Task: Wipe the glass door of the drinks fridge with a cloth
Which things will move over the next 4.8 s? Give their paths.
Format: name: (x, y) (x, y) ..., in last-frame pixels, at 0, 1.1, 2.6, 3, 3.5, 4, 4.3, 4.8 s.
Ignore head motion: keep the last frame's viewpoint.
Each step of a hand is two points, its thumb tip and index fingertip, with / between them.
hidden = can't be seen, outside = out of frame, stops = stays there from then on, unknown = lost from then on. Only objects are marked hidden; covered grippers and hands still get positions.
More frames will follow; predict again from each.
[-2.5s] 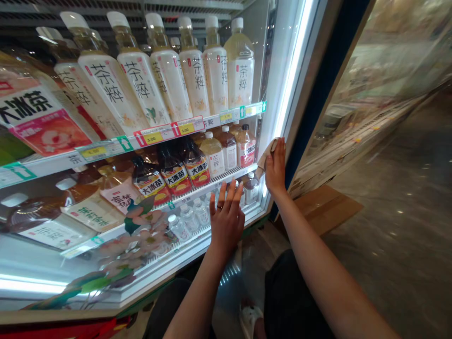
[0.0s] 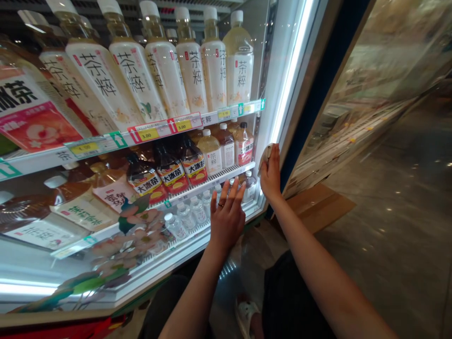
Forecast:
folded beige cloth: (266, 156) (257, 161) hidden (244, 172) (242, 171) (240, 172) stops
left hand: (236, 206)/(244, 184) (232, 205)/(240, 183) (223, 205)/(229, 184) (221, 205)/(227, 183) (219, 207)/(225, 184) (217, 207)/(224, 185) (215, 208)/(221, 185) (211, 211)/(219, 188)
right hand: (262, 163)/(272, 144) (255, 169)/(262, 149) unknown

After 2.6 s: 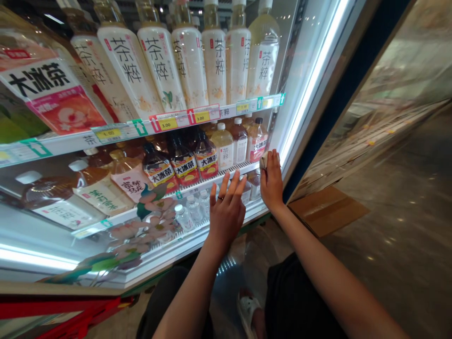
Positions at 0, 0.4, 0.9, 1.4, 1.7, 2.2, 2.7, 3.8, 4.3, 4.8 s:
folded beige cloth: hidden (258, 167) (256, 166) (255, 167) (254, 169) (252, 170) (252, 173) (235, 179) (231, 184) (235, 184)
left hand: (237, 199)/(245, 178) (234, 199)/(243, 177) (232, 200)/(241, 178) (231, 201)/(240, 179) (228, 202)/(238, 178) (224, 204)/(235, 181) (223, 205)/(234, 183) (203, 221)/(217, 196) (200, 224)/(216, 203) (198, 225)/(215, 206)

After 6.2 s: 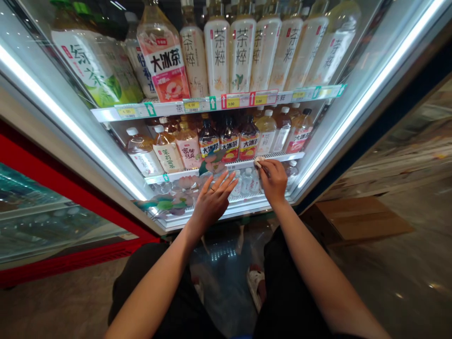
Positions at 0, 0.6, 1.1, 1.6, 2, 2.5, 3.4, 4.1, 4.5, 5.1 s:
folded beige cloth: (258, 165) (260, 159) (259, 164) (251, 164) (249, 163) (239, 157) (229, 158) (229, 158) (223, 161) (208, 166)
left hand: (221, 194)/(238, 180) (216, 194)/(233, 178) (214, 195)/(230, 179) (211, 195)/(225, 179) (211, 195)/(225, 180) (210, 195)/(225, 178) (207, 195)/(223, 178) (198, 191)/(210, 171) (193, 191)/(202, 170) (185, 194)/(192, 173)
right hand: (259, 166)/(256, 163) (262, 164)/(258, 156) (259, 167)/(256, 162) (253, 168)/(249, 161) (251, 165)/(247, 159) (241, 167)/(236, 158) (234, 166)/(227, 158) (231, 166)/(225, 158) (227, 169)/(219, 161) (214, 174)/(204, 165)

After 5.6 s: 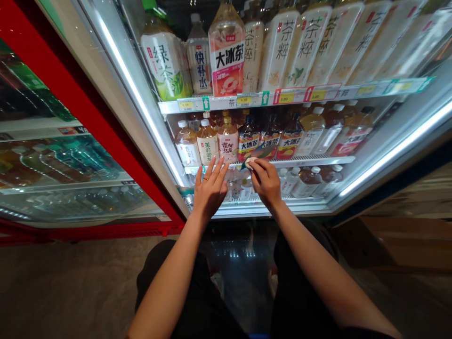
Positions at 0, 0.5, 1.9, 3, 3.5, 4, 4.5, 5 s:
folded beige cloth: (250, 163) (252, 166) (254, 166) (242, 165) (235, 165) (230, 166) (227, 167) (220, 168)
left hand: (222, 180)/(229, 161) (218, 181)/(223, 162) (210, 188)/(216, 167) (203, 188)/(208, 167) (199, 187)/(203, 167) (196, 187)/(199, 166) (191, 187)/(193, 165) (183, 187)/(183, 164)
right hand: (254, 171)/(248, 160) (256, 173)/(249, 165) (241, 179)/(236, 162) (227, 181)/(223, 161) (221, 182)/(214, 162) (219, 182)/(210, 163) (216, 183)/(204, 164) (210, 184)/(198, 163)

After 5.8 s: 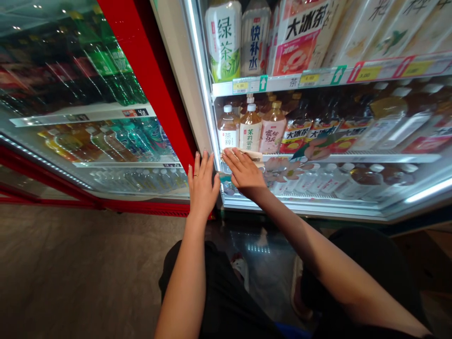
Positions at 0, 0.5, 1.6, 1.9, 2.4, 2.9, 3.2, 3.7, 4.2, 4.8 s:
folded beige cloth: (244, 155) (241, 153) (231, 147) (222, 147) (225, 154) (230, 156) (229, 157) (237, 156) (242, 156) (256, 156)
right hand: (234, 172)/(221, 152) (231, 170)/(217, 150) (223, 168)/(205, 148) (216, 167)/(197, 151) (218, 173)/(200, 159) (224, 174)/(205, 159) (222, 175)/(203, 160) (230, 174)/(211, 160) (236, 174)/(218, 160) (247, 174)/(229, 159)

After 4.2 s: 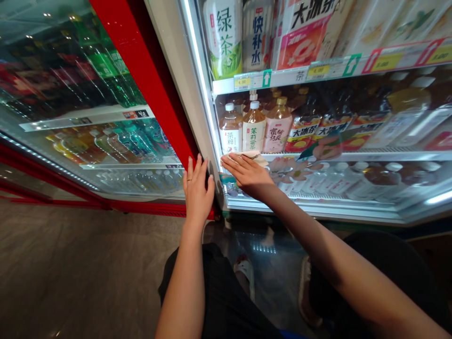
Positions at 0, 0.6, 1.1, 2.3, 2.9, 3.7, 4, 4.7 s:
folded beige cloth: (246, 156) (260, 157) (273, 157) (288, 153) (299, 156) (306, 155) stops
left hand: (209, 177)/(209, 157) (217, 177)/(219, 159) (227, 178)/(231, 159) (240, 176)/(248, 158) (243, 177)/(252, 158) stops
right hand: (239, 176)/(220, 161) (251, 176)/(232, 160) (260, 176)/(244, 157) (274, 174)/(258, 155) (284, 175)/(269, 156) (286, 173)/(277, 153) (292, 172)/(286, 152) (291, 173)/(284, 152)

